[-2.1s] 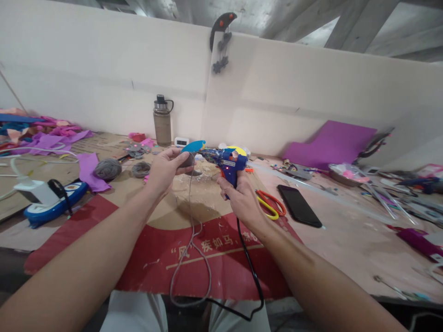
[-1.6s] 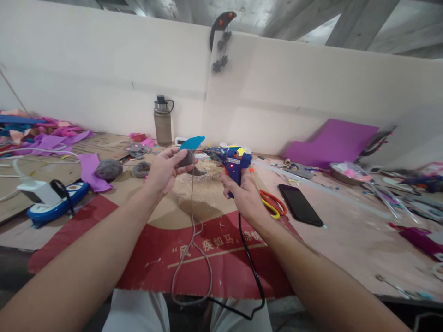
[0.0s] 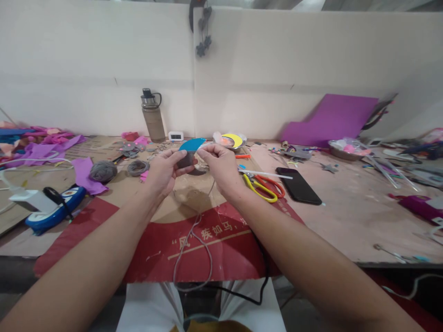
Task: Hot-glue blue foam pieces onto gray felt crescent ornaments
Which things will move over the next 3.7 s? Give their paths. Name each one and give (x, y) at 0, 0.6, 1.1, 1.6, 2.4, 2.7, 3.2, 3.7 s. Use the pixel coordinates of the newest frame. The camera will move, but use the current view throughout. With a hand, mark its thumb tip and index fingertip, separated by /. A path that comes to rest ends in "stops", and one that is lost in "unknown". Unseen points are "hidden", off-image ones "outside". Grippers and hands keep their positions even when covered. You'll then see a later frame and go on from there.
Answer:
blue foam crescent wrapped in gray yarn: (188, 151) (188, 151) (193, 161) (197, 158) (194, 158) (196, 157) (195, 157) (205, 169)
left hand: (187, 152)/(186, 154) (187, 153)/(189, 153) (193, 155)/(190, 156) (201, 163)/(200, 159) (196, 159)/(195, 160) (194, 156)/(195, 157) (200, 159)/(194, 160) (205, 174)/(203, 170)
right hand: (197, 150)/(199, 154) (196, 152)/(195, 153) (195, 156)/(196, 158) (197, 154)/(198, 156) (202, 156)/(204, 159) (203, 155)/(205, 161) (200, 159)/(203, 163) (200, 154)/(205, 161)

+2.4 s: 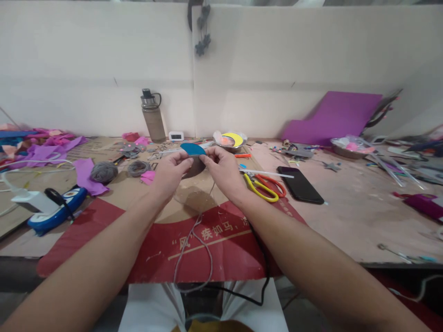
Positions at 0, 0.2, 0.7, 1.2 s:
blue foam crescent wrapped in gray yarn: (194, 158) (195, 157) (194, 157) (205, 169)
left hand: (196, 159)/(195, 160) (194, 156)/(194, 157) (199, 159)/(194, 160) (205, 174)/(203, 170)

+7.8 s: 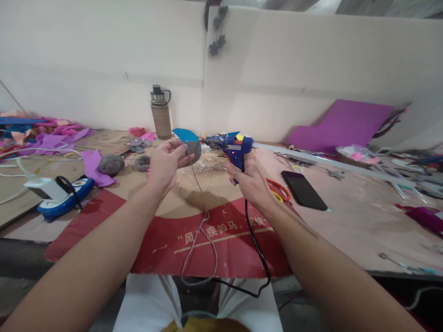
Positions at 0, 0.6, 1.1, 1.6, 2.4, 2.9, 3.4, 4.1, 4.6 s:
blue foam crescent wrapped in gray yarn: (190, 144) (191, 143) (196, 145) (201, 149) (200, 149) (201, 150) (202, 152) (201, 153) (205, 150)
blue hot glue gun: (235, 148) (236, 164) (255, 172) stops
left hand: (189, 144)/(183, 145) (191, 145)/(185, 146) (193, 152)/(193, 149) (201, 151)/(196, 150) (196, 149)/(191, 151) (197, 150)/(192, 152) (198, 152)/(194, 154) (196, 153)/(196, 149) (201, 152)/(200, 149)
right hand: (226, 163)/(225, 150) (229, 169)/(232, 169) (196, 156)/(206, 156) (211, 152)/(214, 153) (214, 152)/(216, 154) (214, 151)/(212, 152) (213, 151)/(216, 154) (211, 151)/(214, 154) (215, 148)/(220, 154)

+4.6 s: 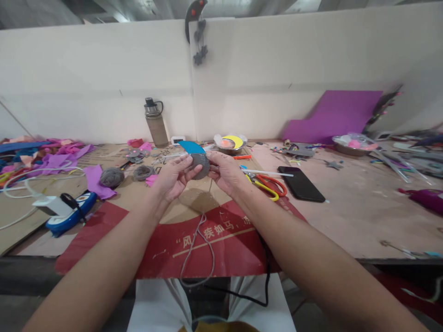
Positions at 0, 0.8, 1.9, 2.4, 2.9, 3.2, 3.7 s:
blue foam crescent wrapped in gray yarn: (196, 156) (196, 154) (192, 156) (189, 157) (183, 157) stops
left hand: (193, 159)/(191, 155) (201, 164)/(199, 157) (196, 158)/(195, 159) (196, 157)/(194, 159) (186, 158)/(184, 158) (188, 158)/(186, 159) (190, 157)/(187, 158)
right hand: (205, 154)/(211, 159) (205, 153)/(208, 158) (198, 157)/(200, 160) (200, 160)/(199, 162) (200, 161)/(197, 163) stops

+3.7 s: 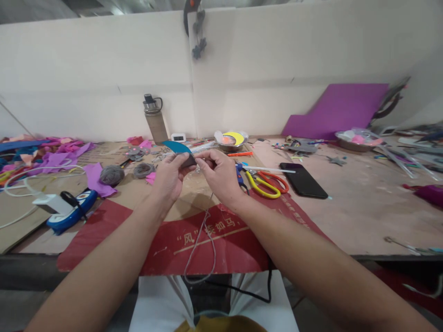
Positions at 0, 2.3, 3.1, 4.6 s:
blue foam crescent wrapped in gray yarn: (183, 153) (173, 144) (176, 146) (177, 149)
blue hot glue gun: (241, 172) hidden (231, 145) (228, 149)
left hand: (190, 154)/(186, 155) (180, 147)/(176, 149) (180, 147)/(177, 150) (180, 148)/(181, 152)

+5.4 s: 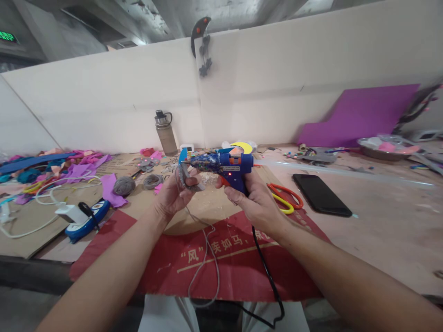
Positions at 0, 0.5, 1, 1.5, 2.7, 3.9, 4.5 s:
blue foam crescent wrapped in gray yarn: (182, 166) (182, 168) (188, 161) (188, 161) (202, 168) (205, 170) (200, 170)
blue hot glue gun: (232, 166) (231, 166) (234, 173) (248, 182) stops
left hand: (188, 162)/(187, 173) (188, 167)/(184, 171) (193, 165)/(189, 166) (193, 166)/(190, 167) (199, 173)/(204, 169) (201, 168)/(200, 174) (194, 167)/(193, 172)
right hand: (225, 185)/(221, 174) (226, 186)/(221, 173) (230, 180)/(233, 181) (197, 175)/(209, 167) (205, 169)/(208, 175) stops

